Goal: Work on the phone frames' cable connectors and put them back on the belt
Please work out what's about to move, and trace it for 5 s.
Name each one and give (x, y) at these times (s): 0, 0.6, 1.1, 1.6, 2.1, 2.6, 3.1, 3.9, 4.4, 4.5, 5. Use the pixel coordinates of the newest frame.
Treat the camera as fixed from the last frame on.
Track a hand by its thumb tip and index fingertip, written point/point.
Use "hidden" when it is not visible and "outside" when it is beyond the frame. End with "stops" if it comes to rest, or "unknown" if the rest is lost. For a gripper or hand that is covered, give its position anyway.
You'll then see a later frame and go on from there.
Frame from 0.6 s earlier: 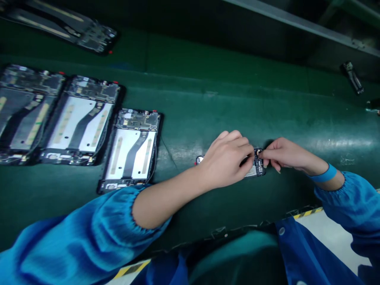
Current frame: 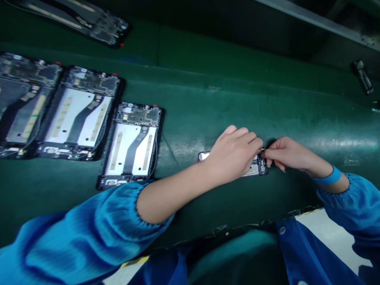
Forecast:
open phone frame with flex cable: (233, 163) (234, 163) (232, 165) (231, 166) (240, 166) (231, 167) (229, 168) (228, 167) (233, 168) stops
thin black pick tool: hidden hidden hidden hidden hidden (289, 158) (286, 155) (271, 152) (271, 145) (270, 144) (260, 144)
left hand: (196, 150)/(194, 153) (197, 150)/(195, 153) (195, 151)/(195, 155) (195, 151)/(195, 156) (195, 150)/(197, 144) (188, 183)/(198, 162) (190, 184)/(199, 159) (190, 184)/(198, 158) (191, 180)/(195, 158) (191, 180)/(195, 158) (160, 153)/(161, 154)
right hand: (202, 158)/(207, 169) (202, 158)/(208, 169) (199, 159)/(205, 169) (200, 158)/(206, 169) (215, 155)/(206, 153) (220, 174)/(209, 141) (218, 158)/(218, 167) (203, 151)/(211, 165) (199, 155)/(208, 165) (199, 155)/(206, 165) (198, 158)/(204, 170)

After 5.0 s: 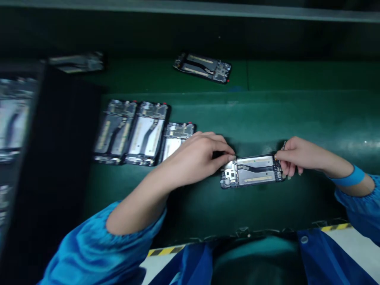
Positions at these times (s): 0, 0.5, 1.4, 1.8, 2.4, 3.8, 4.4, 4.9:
open phone frame with flex cable: (252, 171) (249, 169) (254, 174) (262, 180) (293, 179) (300, 184) (304, 168) (349, 43)
open phone frame with flex cable: (203, 67) (203, 67) (203, 67) (203, 67) (203, 67) (203, 67) (203, 67) (274, 98)
thin black pick tool: (283, 146) (275, 146) (278, 148) (282, 154) hidden hidden hidden (335, 109)
left hand: (178, 158)/(180, 158) (177, 157)/(177, 161) (195, 153)/(197, 160) (203, 156)/(202, 155) (208, 156)/(213, 154) (213, 156)/(215, 154) (210, 133)/(211, 126) (187, 72)/(180, 72)
right hand: (215, 162)/(221, 174) (213, 163)/(221, 173) (214, 161)/(219, 172) (213, 159)/(218, 171) (216, 153)/(214, 160) (224, 150)/(232, 162) (234, 132)/(235, 140) (254, 90)/(256, 90)

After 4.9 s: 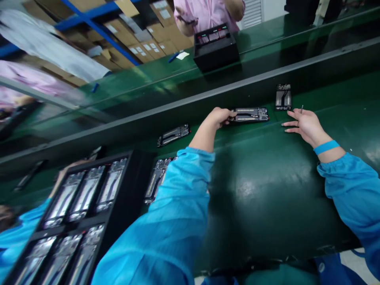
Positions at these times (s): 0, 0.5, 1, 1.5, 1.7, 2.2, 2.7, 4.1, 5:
open phone frame with flex cable: (248, 116) (224, 152) (225, 197) (230, 189) (229, 190) (226, 190) (226, 190) (232, 190) (229, 190)
left hand: (177, 118)/(172, 120) (206, 183)/(205, 165) (192, 185)/(194, 176) (197, 183)/(200, 178) (196, 186)/(197, 191) (197, 189)/(198, 193) (200, 190)/(200, 194) (197, 182)/(200, 185) (197, 188)/(200, 182)
right hand: (229, 115)/(230, 114) (225, 120)/(222, 129) (204, 190)/(216, 192) (211, 196)/(221, 193) (211, 197)/(224, 200) (208, 194)/(215, 202) (208, 190)/(216, 199) (209, 188)/(214, 196) (210, 176)/(210, 183)

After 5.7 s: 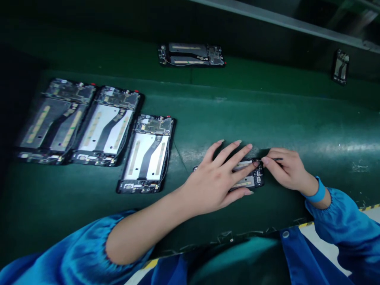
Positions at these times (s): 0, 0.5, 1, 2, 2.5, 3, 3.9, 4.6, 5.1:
open phone frame with flex cable: (229, 175) (225, 174) (224, 173) (229, 176) (233, 180) (241, 184) (258, 191) hidden hidden
thin black pick tool: (274, 159) (271, 157) (271, 160) (263, 151) (251, 153) (249, 155) (257, 157) hidden hidden
left hand: (190, 191)/(197, 166) (190, 190)/(195, 166) (190, 191)/(196, 166) (185, 178)/(187, 165) (161, 164)/(162, 168) (160, 165)/(161, 168) (191, 155)/(192, 161) (198, 159)/(193, 161) (198, 161)/(193, 165)
right hand: (206, 161)/(213, 173) (202, 158)/(211, 172) (203, 161)/(207, 171) (201, 165)/(207, 177) (200, 167)/(206, 178) (198, 167)/(204, 177) (196, 165)/(202, 176) (201, 157)/(199, 166) (204, 157)/(210, 168)

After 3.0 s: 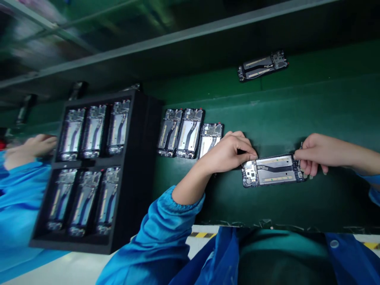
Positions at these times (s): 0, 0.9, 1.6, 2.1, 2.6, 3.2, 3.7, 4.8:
open phone frame with flex cable: (274, 171) (301, 182) hidden hidden outside outside outside outside
open phone frame with flex cable: (262, 66) (262, 66) (262, 66) (262, 66) (322, 88) (305, 151) (286, 168) (269, 169)
thin black pick tool: (301, 146) (315, 150) hidden hidden outside hidden hidden hidden
left hand: (196, 158)/(197, 161) (224, 149)/(226, 155) (231, 152)/(226, 155) (231, 154)/(226, 159) (212, 84)/(205, 53) (218, 153)/(209, 127) (219, 158)/(212, 135) (229, 161)/(225, 166)
right hand: (233, 161)/(240, 172) (231, 160)/(238, 170) (235, 150)/(233, 159) (237, 150)/(245, 162) (293, 75)/(300, 81) (285, 81)/(288, 75) (240, 145)/(252, 150) (237, 166)/(242, 179)

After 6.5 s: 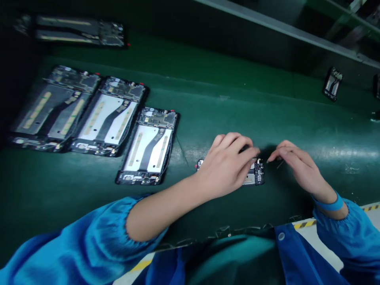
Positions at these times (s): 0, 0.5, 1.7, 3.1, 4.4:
open phone frame with flex cable: (230, 172) (228, 172) (229, 173) (226, 175) (227, 181)
thin black pick tool: (280, 164) (275, 159) (265, 153) (245, 156) (246, 162)
left hand: (191, 161)/(196, 156) (190, 189)/(197, 166) (191, 186)/(193, 168) (157, 160)/(156, 165) (171, 160)/(169, 164)
right hand: (216, 152)/(208, 165) (211, 158)/(215, 173) (197, 164)/(204, 176) (193, 166)/(199, 176) (192, 165)/(198, 176)

